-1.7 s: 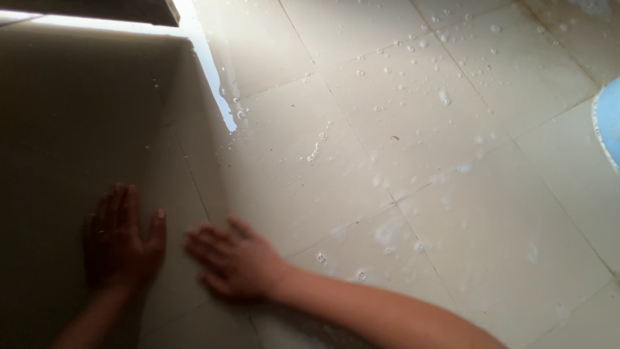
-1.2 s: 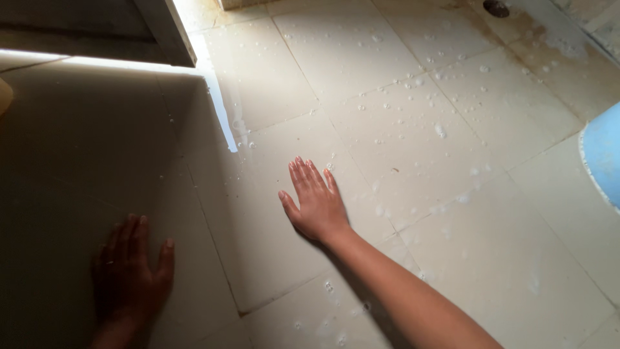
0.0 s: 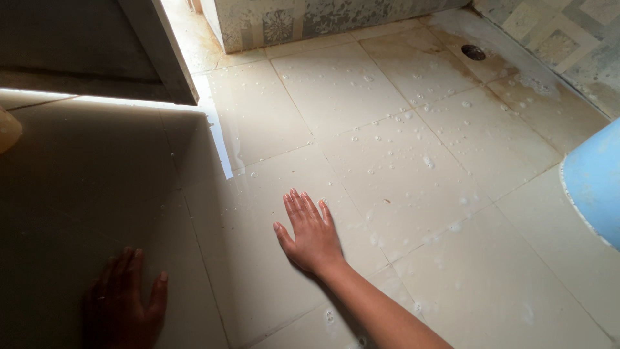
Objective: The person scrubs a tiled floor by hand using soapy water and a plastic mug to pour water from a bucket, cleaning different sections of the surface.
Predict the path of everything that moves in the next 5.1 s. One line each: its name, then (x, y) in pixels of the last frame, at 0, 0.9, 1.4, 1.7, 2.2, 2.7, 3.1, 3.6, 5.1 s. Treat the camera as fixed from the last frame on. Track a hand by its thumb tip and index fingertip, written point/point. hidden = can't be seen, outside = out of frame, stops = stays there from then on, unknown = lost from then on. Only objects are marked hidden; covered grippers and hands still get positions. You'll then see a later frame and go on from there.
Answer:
left hand: (163, 275)/(135, 253) (157, 279)/(129, 257) (153, 279)/(127, 258) (154, 279)/(128, 258) (155, 277)/(129, 255) (151, 275)/(128, 252) (142, 275)/(119, 250) (142, 269)/(120, 245) (137, 272)/(128, 249)
right hand: (278, 227)/(289, 195) (317, 217)/(329, 188) (346, 249)/(340, 221) (306, 264)/(302, 230) (361, 176)/(369, 154) (208, 237)/(201, 210) (369, 167)/(380, 148) (143, 256)/(129, 232) (348, 133)/(356, 115)

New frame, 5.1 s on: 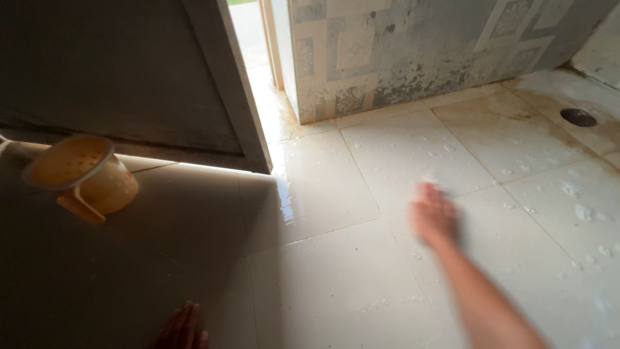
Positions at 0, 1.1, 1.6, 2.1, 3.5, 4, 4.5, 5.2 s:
left hand: (204, 329)/(199, 303) (209, 321)/(199, 304) (210, 333)/(200, 313) (210, 340)/(197, 320) (255, 246)/(224, 234) (513, 261)/(501, 232) outside/(617, 287) outside
right hand: (417, 206)/(426, 187) (455, 257)/(469, 234) outside/(252, 341) (434, 266)/(445, 245) (384, 307)/(387, 278) (523, 311)/(548, 292) outside outside

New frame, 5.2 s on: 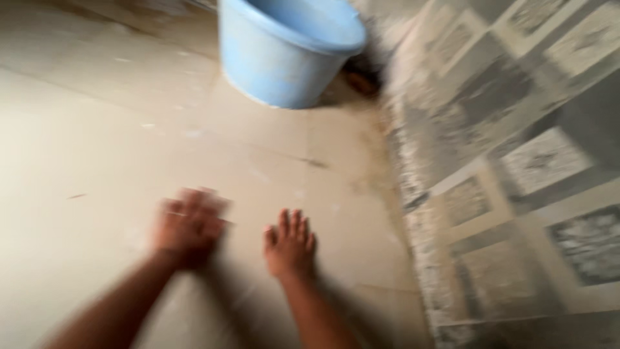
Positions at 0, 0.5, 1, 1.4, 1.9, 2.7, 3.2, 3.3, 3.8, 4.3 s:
left hand: (215, 223)/(216, 198) (223, 322)/(239, 288) outside unknown
right hand: (266, 230)/(283, 210) (273, 300)/(271, 289) outside unknown

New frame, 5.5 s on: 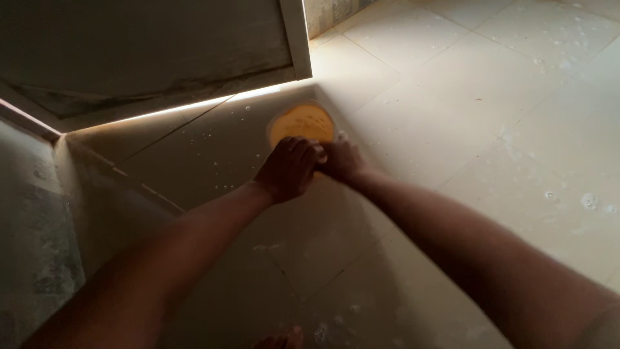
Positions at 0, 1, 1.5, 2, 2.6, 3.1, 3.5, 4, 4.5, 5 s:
orange plastic mug: (302, 134) outside outside outside outside outside outside outside outside outside
left hand: (312, 170)/(316, 154) (500, 209)/(511, 201) (579, 307)/(593, 304) (556, 291)/(584, 288) (557, 304)/(603, 323) (570, 344)/outside (559, 321)/(587, 337) (547, 305)/(589, 311) (538, 287)/(573, 286) (494, 245)/(513, 233)
right hand: (310, 165)/(320, 155) outside outside outside outside outside outside outside outside outside

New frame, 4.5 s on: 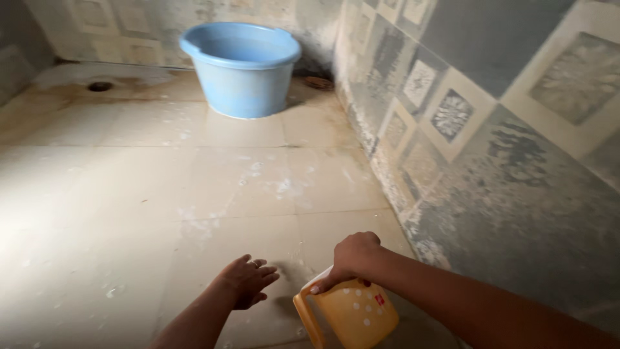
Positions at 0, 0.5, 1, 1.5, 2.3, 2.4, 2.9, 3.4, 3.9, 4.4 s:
orange plastic mug: (349, 308) (316, 275) (211, 270) (94, 312) (28, 316) (21, 310) outside outside outside outside
left hand: (263, 297)/(275, 273) (218, 306)/(223, 280) (176, 271)/(172, 268) (35, 309)/(31, 311) (91, 256)/(84, 244) (91, 248)/(82, 241) (54, 289)/(23, 292) (246, 251)/(237, 239) (230, 249)/(212, 236) (210, 278)/(196, 258)
right hand: (316, 298)/(357, 276) (292, 295)/(318, 264) (205, 296)/(221, 266) (113, 339)/(121, 310) (311, 261)/(322, 242) (336, 252)/(349, 235) (286, 210)/(303, 198) (290, 224)/(293, 209) (300, 216)/(314, 206) (260, 236)/(267, 217)

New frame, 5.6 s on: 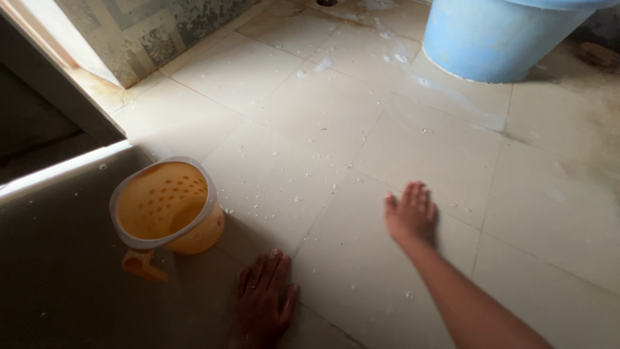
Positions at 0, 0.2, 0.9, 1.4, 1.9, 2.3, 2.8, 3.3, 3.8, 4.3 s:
left hand: (292, 288)/(284, 255) (294, 286)/(282, 256) (291, 290)/(281, 259) (294, 297)/(283, 265) stops
right hand: (389, 192)/(415, 179) (315, 229)/(329, 201) (393, 240)/(407, 218) (348, 279)/(344, 247) (352, 256)/(358, 226) stops

